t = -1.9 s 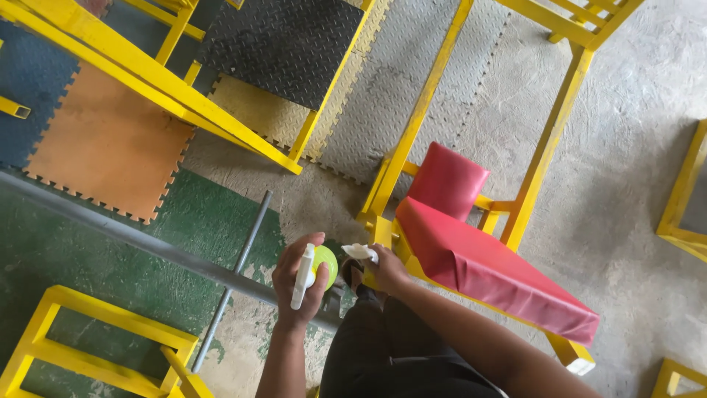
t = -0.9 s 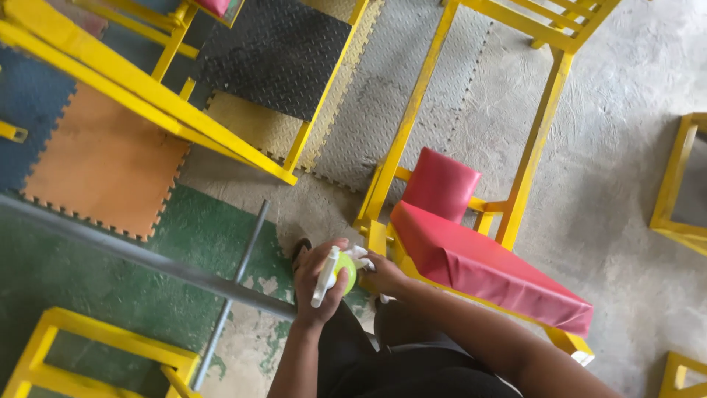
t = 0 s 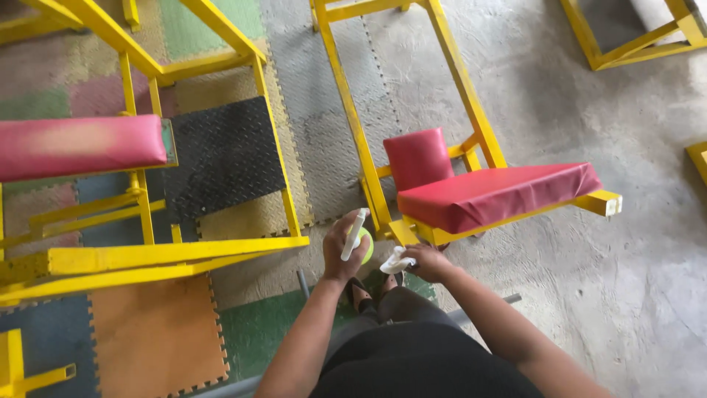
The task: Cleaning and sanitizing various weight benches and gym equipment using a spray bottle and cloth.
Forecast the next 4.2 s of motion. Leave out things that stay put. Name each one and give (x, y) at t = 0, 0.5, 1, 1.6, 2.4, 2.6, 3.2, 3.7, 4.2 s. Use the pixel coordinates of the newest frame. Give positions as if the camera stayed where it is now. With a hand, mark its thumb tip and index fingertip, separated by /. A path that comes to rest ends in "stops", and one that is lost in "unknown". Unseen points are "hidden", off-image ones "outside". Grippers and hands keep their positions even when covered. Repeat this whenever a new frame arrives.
green spray bottle with white trigger: (358, 240) (377, 244) (354, 241) (353, 246) (360, 249) (361, 248) (355, 263) (374, 274) (383, 265)
white cleaning cloth: (395, 262) (404, 275) (387, 271) (374, 258) (370, 257) (372, 257) (378, 267) (413, 282) (402, 259)
left hand: (363, 235)/(362, 211) (384, 240)/(385, 216) (363, 244)/(373, 224) (359, 248)/(370, 229) (367, 249)/(377, 230) (368, 250)/(377, 231) (361, 266)/(372, 247) (381, 276)/(394, 260) (389, 268)/(400, 251)
right hand: (405, 269)/(400, 255) (416, 287)/(410, 271) (395, 285)/(394, 270) (374, 271)/(379, 256) (370, 269)/(375, 253) (372, 274)/(377, 257) (386, 282)/(389, 268) (397, 276)/(411, 267) (385, 250)/(399, 243)

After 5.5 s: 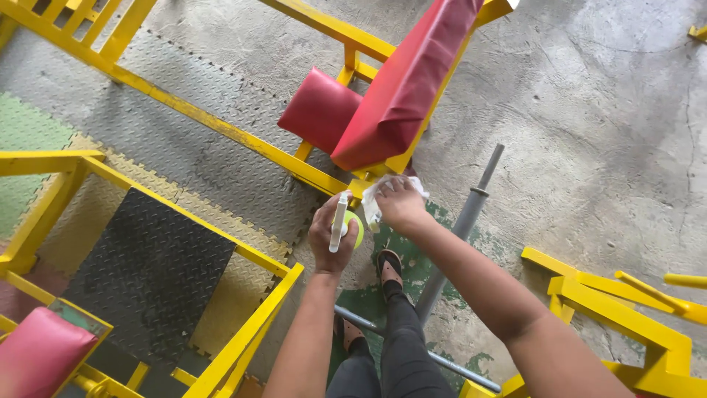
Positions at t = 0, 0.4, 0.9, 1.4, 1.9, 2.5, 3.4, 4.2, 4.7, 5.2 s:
green spray bottle with white trigger: (344, 226) (348, 225) (350, 220) (348, 222) (346, 216) (348, 224) (358, 233) (377, 233) (368, 249) (351, 256)
white cleaning cloth: (387, 198) (424, 206) (419, 194) (395, 203) (394, 208) (398, 211) (411, 191) (463, 182) (439, 157) (408, 161)
left hand: (352, 220)/(347, 193) (357, 221)/(352, 192) (360, 217)/(356, 191) (356, 219)/(352, 193) (353, 213)/(349, 188) (355, 219)/(353, 195) (365, 229)/(363, 200) (385, 230)/(387, 202) (377, 243)/(376, 218) (362, 251)/(359, 225)
right hand: (384, 207)/(381, 195) (436, 206)/(425, 194) (423, 195)/(418, 186) (399, 197)/(378, 191) (388, 202)/(372, 197) (402, 204)/(384, 199) (405, 194)/(402, 185) (461, 186)/(460, 175) (417, 163)/(416, 159) (385, 183)/(392, 159)

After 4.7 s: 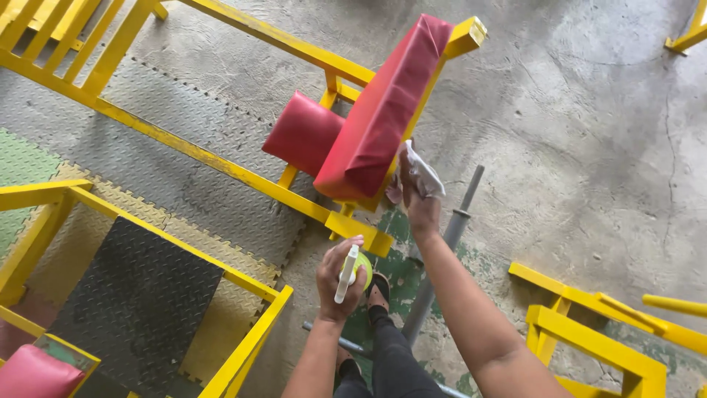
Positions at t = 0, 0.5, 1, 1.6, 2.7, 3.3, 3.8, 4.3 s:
green spray bottle with white trigger: (352, 272) (337, 280) (336, 279) (331, 277) (331, 290) (328, 296) (327, 298) (312, 309)
white cleaning cloth: (421, 174) (392, 179) (369, 226) (419, 152) (367, 213) (386, 218) (397, 220) (448, 198)
left hand: (361, 265)/(358, 241) (347, 274)/(342, 249) (345, 274)/(339, 248) (340, 272)/(334, 248) (342, 283)/(335, 258) (337, 291)/(331, 266) (337, 293)/(331, 268) (323, 299)/(314, 275)
right hand: (400, 181)/(399, 177) (372, 202)/(377, 178) (364, 248)/(361, 216) (397, 171)/(399, 147) (379, 219)/(367, 205) (396, 239)/(382, 218) (408, 238)/(402, 217) (439, 209)/(442, 199)

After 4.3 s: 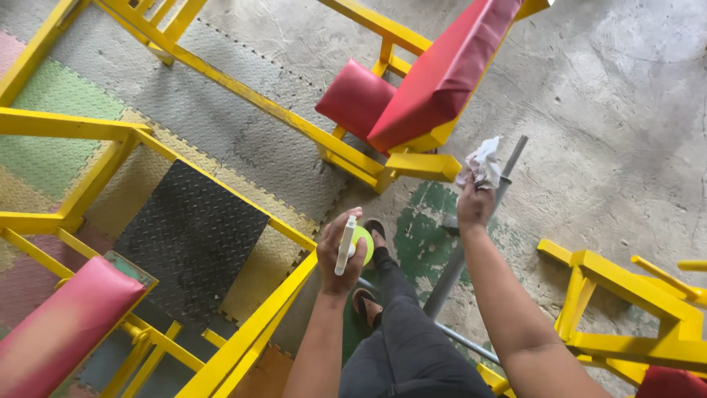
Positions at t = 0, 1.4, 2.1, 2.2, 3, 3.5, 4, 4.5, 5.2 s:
green spray bottle with white trigger: (351, 245) (361, 203) (363, 190) (360, 184) (331, 112) (297, 78) (297, 74) (333, 82) (395, 102)
white cleaning cloth: (482, 165) (433, 217) (433, 219) (432, 218) (440, 215) (438, 205) (414, 162) (481, 93) (442, 117)
left hand: (361, 238)/(356, 213) (368, 200)/(373, 172) (370, 189)/(374, 160) (368, 181)/(373, 152) (341, 111)/(350, 82) (308, 81)/(320, 54) (308, 78)/(323, 55) (341, 88)/(361, 68) (402, 107)/(416, 83)
right hand: (472, 174)/(476, 166) (432, 234)/(444, 217) (434, 235)/(443, 219) (433, 234)/(443, 218) (438, 231)/(443, 211) (431, 218)/(438, 202) (411, 168)/(412, 162) (473, 107)/(490, 99) (409, 140)/(428, 111)

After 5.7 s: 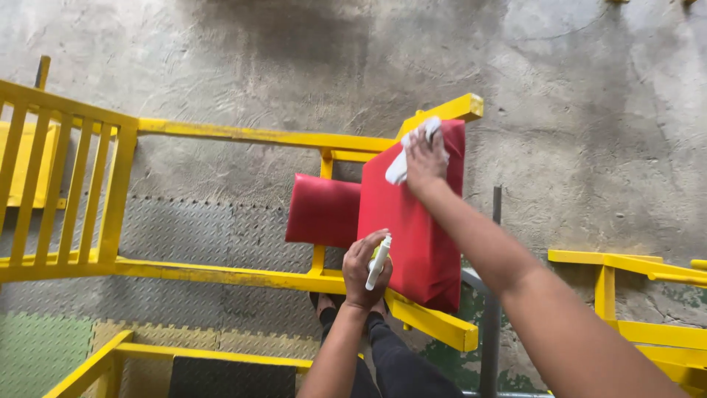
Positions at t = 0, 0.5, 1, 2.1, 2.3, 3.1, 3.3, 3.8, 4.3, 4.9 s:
green spray bottle with white trigger: (378, 262) (376, 249) (371, 270) (360, 268) (354, 276) (367, 272) (367, 270) (367, 271) (371, 274) (371, 281)
white cleaning cloth: (413, 149) (402, 183) (400, 239) (398, 201) (403, 138) (403, 235) (406, 163) (393, 183) (396, 240) (410, 140)
left hand: (385, 260)/(385, 236) (382, 247)/(382, 223) (376, 262)/(378, 238) (365, 265)/(368, 241) (361, 271)/(363, 246) (372, 266)/(375, 240) (373, 265)/(375, 237) (374, 265)/(375, 238) (378, 269)/(380, 243) (377, 275)/(378, 248)
right hand: (415, 165)/(407, 142) (395, 203)/(394, 182) (400, 249)/(399, 236) (401, 212)/(401, 203) (399, 149)/(400, 140) (412, 247)/(414, 240) (410, 175)/(411, 163) (391, 219)/(388, 185) (404, 248)/(407, 243) (411, 149)/(410, 133)

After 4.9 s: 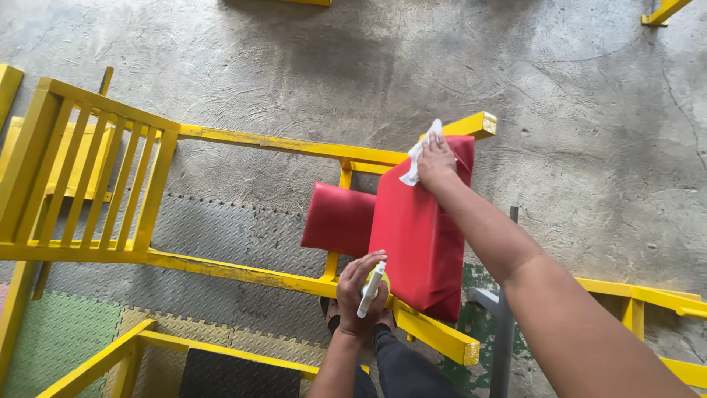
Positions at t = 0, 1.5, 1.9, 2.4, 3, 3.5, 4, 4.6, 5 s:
green spray bottle with white trigger: (374, 287) (403, 235) (420, 215) (438, 217) (496, 267) (540, 272) (541, 239) (559, 227) (591, 245)
white cleaning cloth: (422, 153) (463, 219) (491, 230) (510, 237) (566, 290) (606, 304) (605, 278) (594, 263) (657, 263)
left hand: (381, 282)/(383, 256) (407, 238)/(419, 211) (426, 222)/(443, 197) (442, 224)/(463, 197) (503, 275)/(526, 245) (546, 279)/(579, 255) (544, 247)/(584, 226) (558, 240)/(599, 219) (590, 253)/(635, 233)
right hand: (423, 161)/(422, 146) (464, 237)/(471, 229) (481, 251)/(503, 234) (501, 251)/(527, 236) (551, 307)/(581, 295) (592, 327)/(628, 315) (585, 303)/(626, 290) (571, 290)/(617, 273) (640, 291)/(684, 271)

